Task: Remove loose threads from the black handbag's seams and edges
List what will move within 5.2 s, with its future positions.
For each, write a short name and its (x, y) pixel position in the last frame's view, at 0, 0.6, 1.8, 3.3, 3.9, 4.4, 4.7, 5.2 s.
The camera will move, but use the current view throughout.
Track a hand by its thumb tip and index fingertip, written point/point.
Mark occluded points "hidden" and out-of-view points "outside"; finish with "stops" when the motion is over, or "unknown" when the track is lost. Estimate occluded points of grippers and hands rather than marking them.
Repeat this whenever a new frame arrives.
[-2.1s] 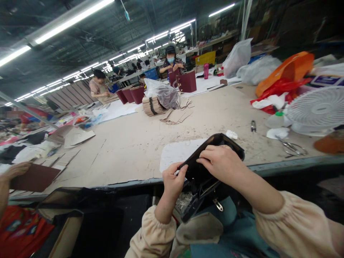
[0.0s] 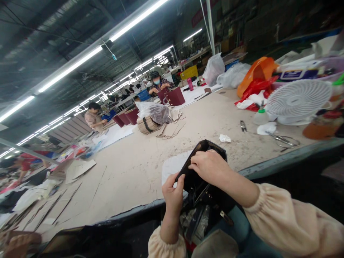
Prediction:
left hand: (183, 177)/(183, 174) (183, 177)/(184, 176) (185, 173)/(185, 178) (185, 168)/(187, 170) (186, 169)/(187, 173) (187, 168)/(189, 172) (189, 176)/(188, 171) (183, 174)/(186, 176)
right hand: (191, 163)/(195, 167) (189, 162)/(194, 165) (190, 162)/(195, 165) (193, 158)/(198, 161) (192, 156)/(197, 159) (194, 156)/(190, 150) (195, 156)/(192, 155) (194, 157)/(193, 155)

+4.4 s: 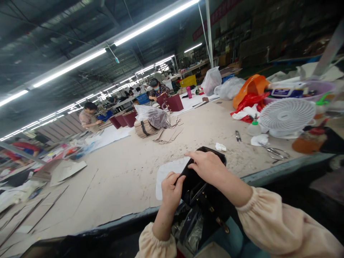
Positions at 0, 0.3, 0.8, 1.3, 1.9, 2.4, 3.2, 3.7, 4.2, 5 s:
black handbag: (198, 185) (197, 185) (197, 186) (197, 185) (196, 181) (196, 182) (197, 181) (203, 180) (203, 179) (196, 187)
left hand: (183, 176)/(185, 180) (185, 184)/(184, 179) (179, 182)/(182, 184) (186, 167)/(187, 174) (187, 166)/(184, 174) (188, 166)/(185, 175) (188, 166)/(185, 174) (193, 160)/(188, 164) (193, 160)/(189, 164) (185, 166)/(181, 170)
right hand: (191, 164)/(187, 157) (191, 163)/(188, 163) (191, 165)/(190, 163) (195, 163)/(189, 154) (195, 157)/(193, 153) (195, 157)/(194, 156) (196, 156)/(196, 156) (211, 155)/(207, 144) (216, 186)/(207, 175) (197, 164)/(195, 159)

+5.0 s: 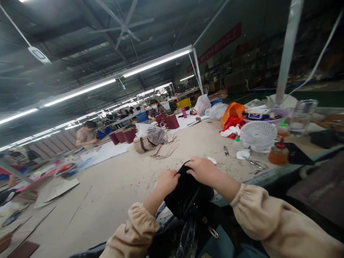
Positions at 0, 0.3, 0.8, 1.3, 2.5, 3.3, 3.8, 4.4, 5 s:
black handbag: (189, 193) (189, 193) (189, 192) (189, 192) (192, 190) (195, 189) (192, 192) (195, 188) (197, 207)
left hand: (179, 175)/(177, 179) (179, 175)/(177, 179) (180, 174)/(178, 180) (181, 174)/(178, 181) (186, 169)/(184, 174) (188, 171)/(186, 174) (190, 173)/(186, 174) (188, 165)/(186, 170) (183, 189)/(182, 183)
right hand: (189, 171)/(187, 168) (187, 169)/(188, 169) (187, 165)/(190, 166) (187, 165)/(190, 166) (191, 161)/(195, 162) (191, 161)/(194, 165) (192, 162)/(192, 162) (216, 170)/(213, 167) (212, 224)/(208, 198)

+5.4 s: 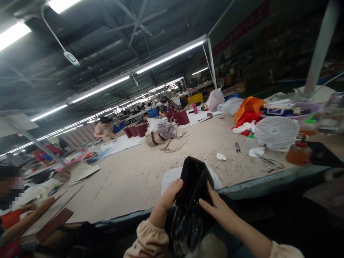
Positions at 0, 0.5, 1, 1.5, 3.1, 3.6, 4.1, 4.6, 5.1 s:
black handbag: (195, 188) (186, 187) (189, 184) (195, 186) (181, 179) (183, 182) (185, 184) (182, 190) (183, 189)
left hand: (184, 181)/(191, 182) (177, 184)/(180, 187) (177, 173)/(177, 182) (180, 170)/(177, 184) unknown
right hand: (202, 200)/(208, 180) (190, 228)/(186, 192) (203, 215)/(196, 185) (217, 202)/(208, 174) (205, 171)/(202, 158) unknown

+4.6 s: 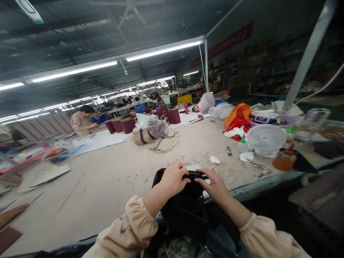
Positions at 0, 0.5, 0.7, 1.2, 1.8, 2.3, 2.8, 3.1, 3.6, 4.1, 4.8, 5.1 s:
left hand: (189, 180)/(188, 177) (187, 173)/(187, 176) (187, 172)/(186, 175) (189, 173)/(189, 176) (192, 176)/(192, 179) (194, 177)/(192, 179) (196, 178)/(195, 180) (196, 179)/(194, 179) (195, 174)/(198, 175) (197, 175)/(199, 178) (193, 171)/(196, 174) (192, 170)/(195, 172)

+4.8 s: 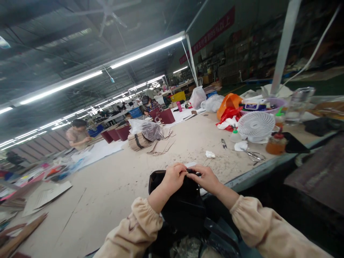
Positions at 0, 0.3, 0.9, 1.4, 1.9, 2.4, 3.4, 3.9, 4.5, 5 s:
left hand: (185, 171)/(187, 174) (184, 170)/(187, 171) (184, 175)/(183, 171) (185, 173)/(184, 174) (182, 172)/(185, 173) (184, 171)/(185, 173) (179, 170)/(180, 171) (168, 176)/(166, 168) (167, 176)/(165, 171) (167, 181)/(168, 183)

